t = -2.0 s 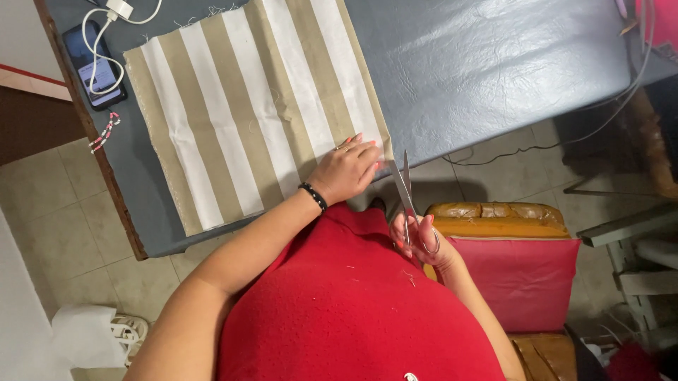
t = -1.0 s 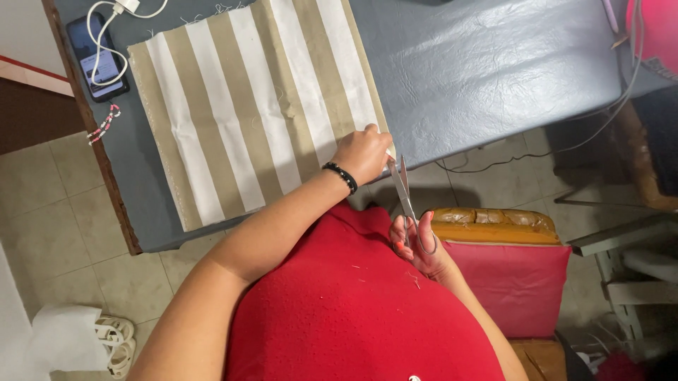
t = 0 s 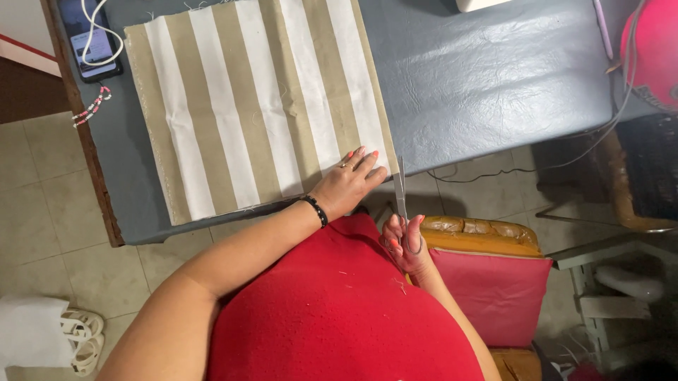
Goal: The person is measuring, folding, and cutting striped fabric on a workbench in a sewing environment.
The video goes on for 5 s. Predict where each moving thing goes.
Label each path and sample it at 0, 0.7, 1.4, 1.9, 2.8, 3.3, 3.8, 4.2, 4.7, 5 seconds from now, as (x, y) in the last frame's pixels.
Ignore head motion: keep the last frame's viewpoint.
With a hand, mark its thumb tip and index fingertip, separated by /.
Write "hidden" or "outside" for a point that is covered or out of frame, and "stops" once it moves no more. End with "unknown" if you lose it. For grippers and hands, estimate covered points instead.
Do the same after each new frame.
metal scissors: (403, 206) (408, 208) (398, 196) (398, 192) (398, 172) (403, 167) (395, 142) (393, 130) (387, 101) (382, 76)
left hand: (374, 175)/(383, 168) (363, 156)/(363, 167) (377, 194)/(384, 163) (375, 197)/(386, 162) (373, 191)/(383, 154) (352, 139)/(341, 92) (354, 137)/(342, 86) stops
right hand: (426, 215)/(397, 232) (434, 211)/(407, 232) (420, 203)/(392, 222) (422, 197)/(395, 217) (415, 163)/(396, 188) (424, 163)/(400, 188) (410, 146)/(384, 183) (411, 130)/(389, 158) (399, 105)/(387, 139) (406, 71)/(382, 108)

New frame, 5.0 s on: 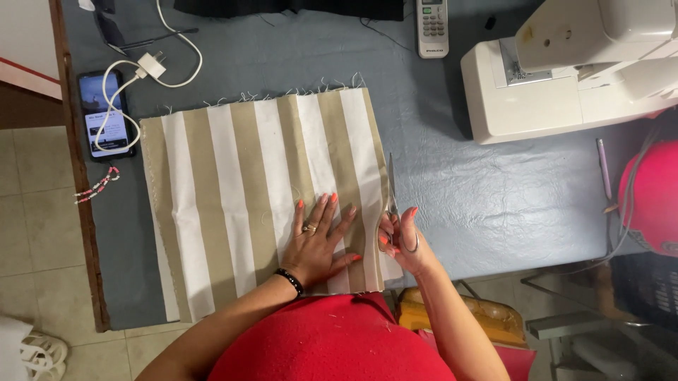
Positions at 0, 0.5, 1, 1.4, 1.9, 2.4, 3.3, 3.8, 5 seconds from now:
beige and white striped fabric: (270, 203) (270, 203) (270, 203) (270, 203) (270, 203) (270, 203) (276, 213) (326, 175) (334, 190)
metal scissors: (393, 204) (389, 186) (384, 165) (382, 148) (384, 122) (406, 152) (388, 197) (452, 111) (329, 266)
left hand: (360, 258)/(355, 210) (360, 257)/(354, 208) (362, 252)/(353, 204) (361, 251)/(354, 203) (363, 253)/(354, 202) (357, 258)/(347, 211) (180, 246)/(153, 232) (247, 243)/(231, 253) (223, 168)/(219, 131)
right hand: (417, 208)/(390, 232) (401, 188)/(387, 214) (397, 167)/(386, 195) (393, 152)/(382, 180) (405, 118)/(384, 150) (388, 176)/(386, 182) (368, 214)/(399, 203) (428, 143)/(453, 139) (300, 283)/(327, 295)

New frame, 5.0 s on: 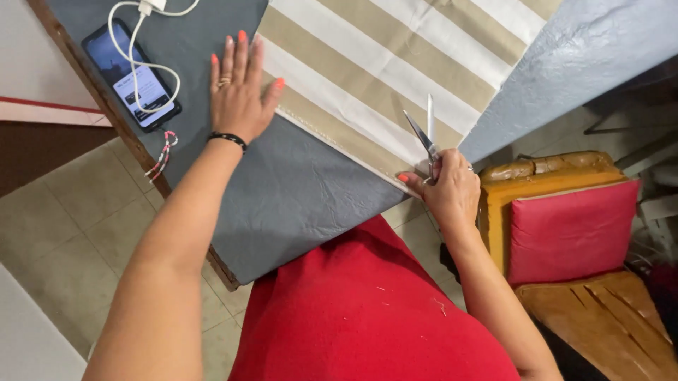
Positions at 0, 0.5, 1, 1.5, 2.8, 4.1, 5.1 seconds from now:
beige and white striped fabric: (408, 55) (382, 81) stops
metal scissors: (429, 145) (462, 232) (459, 229) (441, 215) (420, 203) (392, 184) (368, 167)
left hand: (280, 81)/(257, 40) (432, 177)/(459, 159) (425, 170)/(451, 165) (416, 183)/(449, 170) (414, 178)/(447, 168) (377, 145)/(407, 138) (343, 115)/(376, 104)
right hand: (404, 175)/(439, 175) (454, 255)/(482, 242) (453, 251)/(481, 240) (437, 231)/(470, 228) (419, 222)/(449, 217) (387, 205)/(421, 198) (368, 200)/(397, 179)

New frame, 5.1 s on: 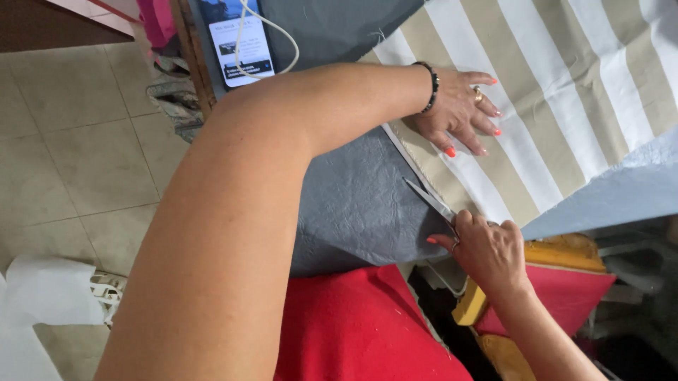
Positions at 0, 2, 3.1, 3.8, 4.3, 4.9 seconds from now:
beige and white striped fabric: (535, 90) (527, 95) (528, 94) (526, 99) (524, 101) (520, 94)
left hand: (452, 157)/(483, 157) (377, 108)/(362, 85) (386, 88)/(360, 78) (404, 66)/(383, 60) (383, 68)/(380, 52) (400, 203)/(417, 140)
right hand: (431, 242)/(471, 235) (523, 150)/(520, 138) (413, 164)/(432, 126) (441, 149)/(461, 114) (419, 162)/(463, 113) (419, 161)/(462, 112)

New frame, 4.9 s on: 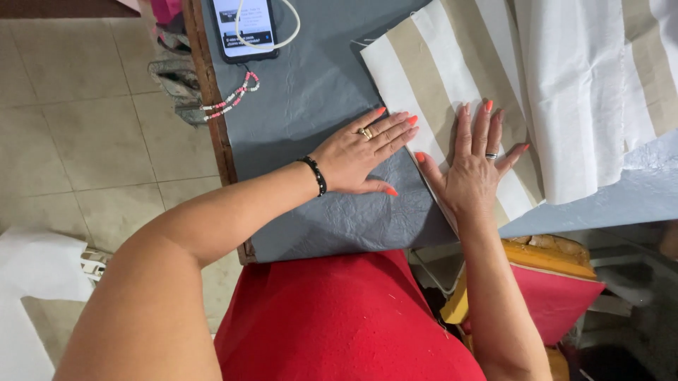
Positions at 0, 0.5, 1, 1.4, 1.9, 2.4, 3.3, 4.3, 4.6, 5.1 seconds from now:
beige and white striped fabric: (521, 95) (521, 95) (521, 95) (516, 106) (544, 118) (523, 112) (506, 140) stops
metal scissors: hidden hidden hidden hidden (644, 181) (560, 214) (455, 256) (430, 277) (409, 285) (422, 294)
left hand: (396, 194)/(417, 131) (374, 129)/(381, 55) (385, 109)/(380, 55) (358, 88)/(348, 73) (469, 176)/(470, 160) (463, 187)/(464, 178) (386, 188)/(401, 172) (392, 248)/(423, 214) (386, 291)/(381, 268) (424, 279)/(407, 276)
right hand: (418, 153)/(465, 106) (418, 157)/(466, 108) (453, 229)/(484, 190) (581, 181)/(614, 182) outside (616, 164)/(634, 130) (457, 300)/(476, 279) (421, 311)/(440, 293) (419, 302)/(430, 282) (429, 322)/(439, 297)

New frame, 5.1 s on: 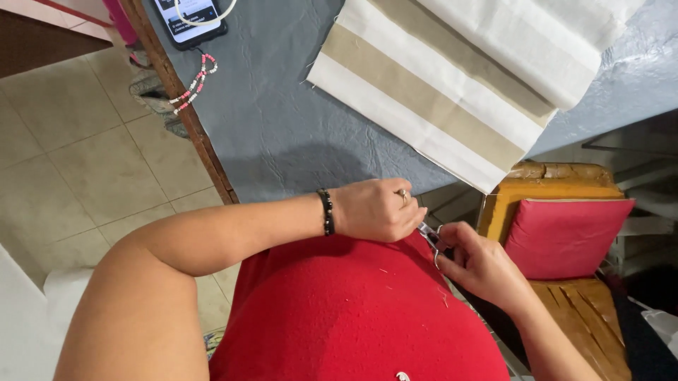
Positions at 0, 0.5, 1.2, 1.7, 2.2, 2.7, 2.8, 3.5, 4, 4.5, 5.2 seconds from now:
metal scissors: (428, 233) (446, 204) (445, 188) (444, 170) (444, 170) (440, 171) (435, 164) (429, 157) (412, 146) (403, 141) (386, 132)
left hand: (419, 211)/(404, 214) (392, 108)/(423, 77) (382, 104)/(407, 61) (378, 104)/(405, 65) (376, 103)/(403, 65) (378, 103)/(404, 65) (378, 104)/(404, 64) (377, 101)/(403, 63) (377, 97)/(400, 62) (375, 83)/(398, 51) (356, 55)/(393, 28)
right hand: (442, 259)/(447, 234) (438, 243)/(466, 226) (438, 225)/(467, 211) (459, 203)/(476, 185) (451, 203)/(474, 184) (437, 209)/(462, 182) (431, 203)/(458, 178) (428, 195)/(457, 175) (409, 188)/(442, 162) (395, 186)/(427, 156) (380, 175)/(415, 153)

